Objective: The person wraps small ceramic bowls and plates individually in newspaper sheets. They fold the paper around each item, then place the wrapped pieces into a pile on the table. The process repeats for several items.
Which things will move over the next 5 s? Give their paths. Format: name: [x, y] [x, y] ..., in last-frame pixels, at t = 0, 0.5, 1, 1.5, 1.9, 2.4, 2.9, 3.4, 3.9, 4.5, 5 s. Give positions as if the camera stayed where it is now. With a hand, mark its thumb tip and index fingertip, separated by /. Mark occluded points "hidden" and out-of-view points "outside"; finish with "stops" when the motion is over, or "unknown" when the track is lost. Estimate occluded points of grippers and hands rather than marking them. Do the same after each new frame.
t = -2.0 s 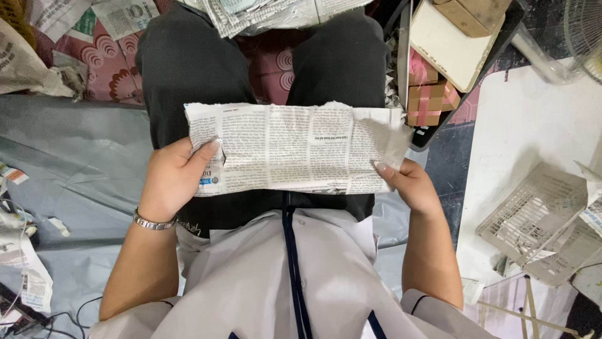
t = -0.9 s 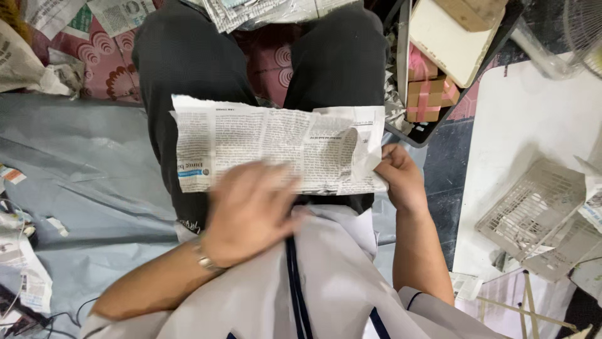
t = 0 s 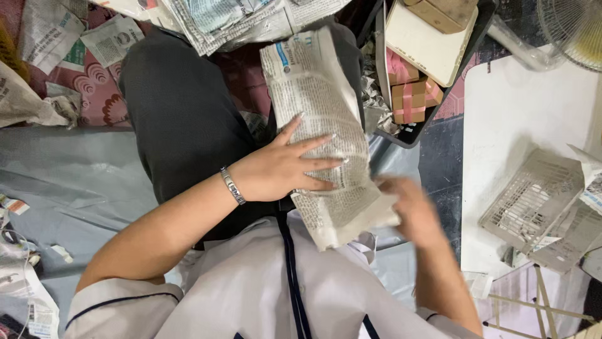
newspaper sheet with blue headline: [322, 139] [324, 156] [328, 167] [322, 144] [315, 132] [317, 132] [316, 128] [317, 127] [319, 138] [313, 127] [319, 121]
left hand: [301, 176]/[336, 193] [293, 194]/[325, 205] [296, 186]/[320, 171] [290, 131]/[282, 154] [290, 128]/[268, 112] [281, 150]/[299, 135] [292, 190]/[285, 173] [244, 146]/[247, 120] [287, 178]/[300, 163] [288, 134]/[280, 128] [291, 119]/[271, 123]
right hand: [373, 209]/[372, 192] [373, 176]/[340, 156] [343, 167]/[335, 156] [346, 150]/[346, 151] [338, 130]/[347, 125] [359, 155]/[326, 146] [352, 160]/[326, 145] [355, 170]/[332, 145] [344, 163]/[337, 156] [346, 110]/[354, 127] [354, 101]/[368, 87]

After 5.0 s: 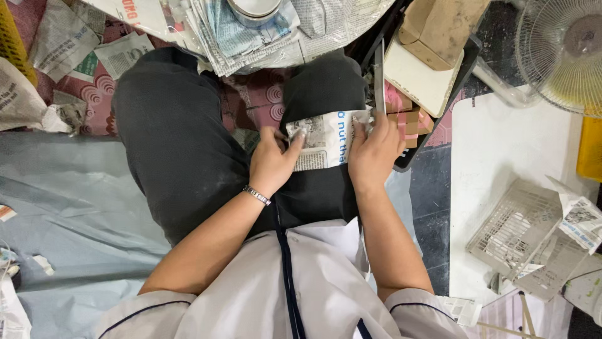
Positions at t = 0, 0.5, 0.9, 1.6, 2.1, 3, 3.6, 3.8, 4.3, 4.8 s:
newspaper sheet with blue headline: [327, 140] [311, 149] [234, 85] outside outside [221, 20] [212, 43] [202, 33] [167, 5] [167, 5]
tan cup stacked in blue cup: [254, 8] [254, 8] [254, 8] [258, 25] [286, 16] [305, 5] [244, 16] [241, 12] outside outside
left hand: [301, 137]/[280, 141] [304, 147]/[297, 142] [219, 96]/[214, 83] [140, 39]/[135, 26] [166, 36]/[163, 22] [211, 43]/[194, 40] [208, 40]/[191, 29] [200, 39]/[178, 22] [301, 142]/[292, 131] [299, 130]/[294, 110]
right hand: [361, 123]/[374, 111] [308, 165]/[308, 130] [353, 90]/[358, 70] [274, 38]/[284, 6] [291, 30]/[287, 23] [317, 41]/[322, 22] [266, 33]/[266, 26] [274, 37]/[276, 24] outside outside

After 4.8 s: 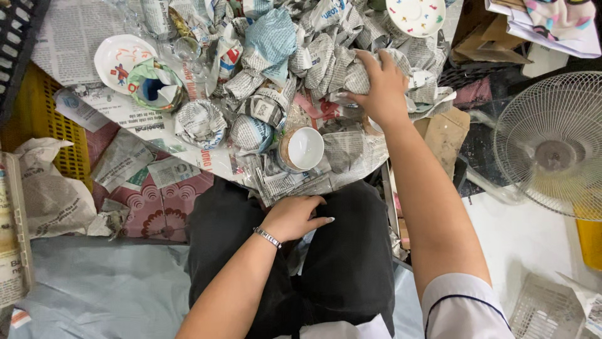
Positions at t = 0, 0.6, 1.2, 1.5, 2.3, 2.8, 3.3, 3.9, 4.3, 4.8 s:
crumpled newspaper piece with blue logo: [362, 75] [338, 182] [315, 184] [328, 188] [335, 181] [337, 188] [323, 192] [330, 180] [302, 248] [302, 248]
small white dish with blue rim: hidden hidden hidden hidden hidden [312, 197] [305, 205] [286, 220] [307, 232] [311, 198]
left hand: [330, 222]/[322, 203] [316, 200]/[305, 174] [292, 193]/[293, 189] [275, 198]/[279, 203] [306, 206]/[304, 188] [308, 212]/[298, 187] [292, 193]/[283, 191] [261, 196]/[268, 200] [297, 211]/[296, 205] [280, 193]/[282, 181]
right hand: [347, 99]/[360, 53] [364, 174]/[348, 160] [335, 182]/[315, 173] [361, 171]/[330, 157] [361, 171]/[341, 158] [356, 173]/[330, 163] [334, 183]/[321, 172] [342, 175]/[336, 160] [305, 206]/[298, 197] [321, 185]/[313, 179]

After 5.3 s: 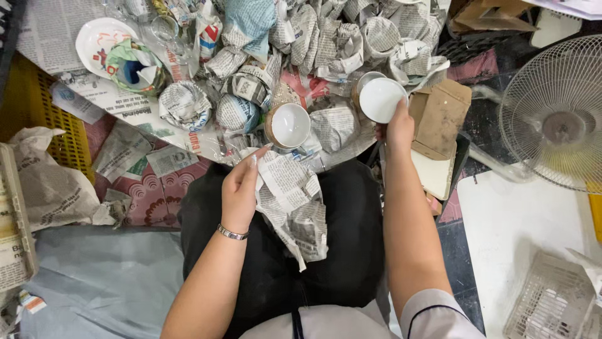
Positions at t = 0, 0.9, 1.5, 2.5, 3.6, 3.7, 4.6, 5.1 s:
crumpled newspaper piece with blue logo: [292, 202] [334, 226] [352, 234] [356, 231] [352, 218] [353, 220] [354, 237] [350, 221]
small white dish with blue rim: [383, 100] [369, 78] stops
left hand: [254, 162]/[265, 150] [334, 216]/[324, 169] [326, 222]/[351, 214] [321, 261]/[341, 240] [360, 272]/[366, 221] [359, 273]/[368, 228] [316, 269]/[340, 257] [329, 216]/[312, 215]
right hand: [405, 98]/[382, 115] [350, 241]/[367, 205] [381, 217]/[389, 204] [382, 245]/[383, 252] [383, 230]/[404, 203] [398, 228]/[412, 198] [380, 250]/[367, 242] [368, 218]/[379, 212]

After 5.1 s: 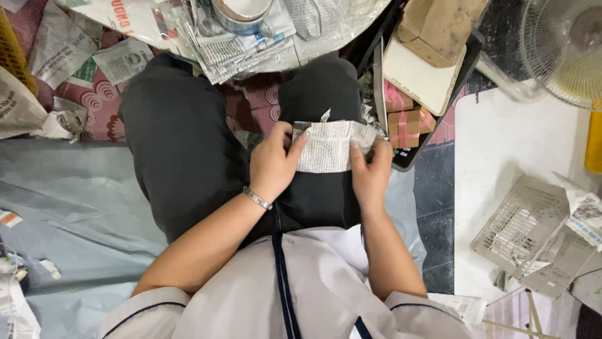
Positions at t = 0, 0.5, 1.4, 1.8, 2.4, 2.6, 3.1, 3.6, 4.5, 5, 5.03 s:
tan cup stacked in blue cup: [243, 11] [243, 11] [262, 8] outside outside outside outside stops
crumpled newspaper piece with blue logo: [331, 146] [285, 96] outside [224, 12] [215, 47] [205, 36] [165, 20] stops
large crumpled newspaper sheet: hidden hidden outside outside outside outside outside outside [237, 77] [243, 79] [243, 78]
left hand: [307, 138]/[289, 138] [267, 122]/[261, 107] [194, 48]/[182, 34] [216, 51]/[199, 35] [212, 46]/[192, 24] [205, 44]/[184, 19] [292, 126]/[279, 122] [290, 122]/[288, 105] [234, 111]/[230, 40] [253, 123]/[224, 37] [254, 121]/[224, 37]
right hand: [353, 146]/[367, 140] [358, 112]/[391, 91] [277, 32]/[272, 22] [329, 29]/[342, 9] [263, 32]/[272, 10] [268, 33]/[278, 13] outside outside [262, 100]/[256, 79] [265, 89]/[261, 80] [265, 90]/[262, 81]

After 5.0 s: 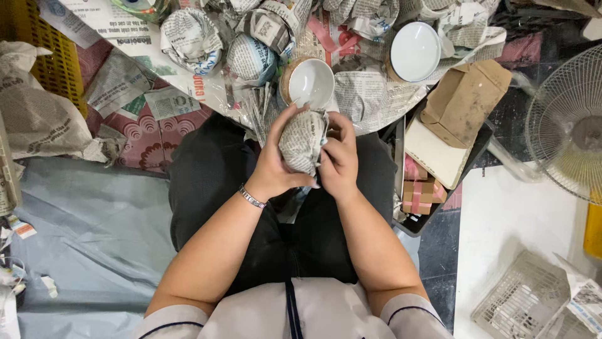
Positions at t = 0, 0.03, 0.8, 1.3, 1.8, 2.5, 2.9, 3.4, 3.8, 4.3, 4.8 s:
large crumpled newspaper sheet: [303, 141] [303, 141] [310, 123] [327, 128] [321, 111] [325, 120] [336, 104] [345, 110] [342, 111] [196, 69] [232, 70]
tan cup with white interior: hidden hidden hidden hidden hidden hidden hidden [323, 144] [327, 138] [397, 95] [340, 45]
left hand: [313, 184]/[294, 108] [313, 182]/[294, 108] [255, 142]/[270, 99] [272, 139]/[297, 131] [277, 142]/[290, 119] [282, 137]/[297, 130] [282, 138]/[285, 140] [286, 152]/[286, 142] [277, 151]/[277, 146] [190, 120]/[203, 94] [198, 118]/[207, 94]
right hand: [316, 148]/[314, 140] [317, 150]/[315, 142] [375, 140]/[368, 131] [413, 115]/[393, 100] [306, 165]/[324, 153] [319, 151]/[331, 130] [325, 152]/[331, 132] [333, 155]/[335, 141] [343, 148]/[348, 135] [395, 106]/[409, 98] [360, 54]/[369, 37]

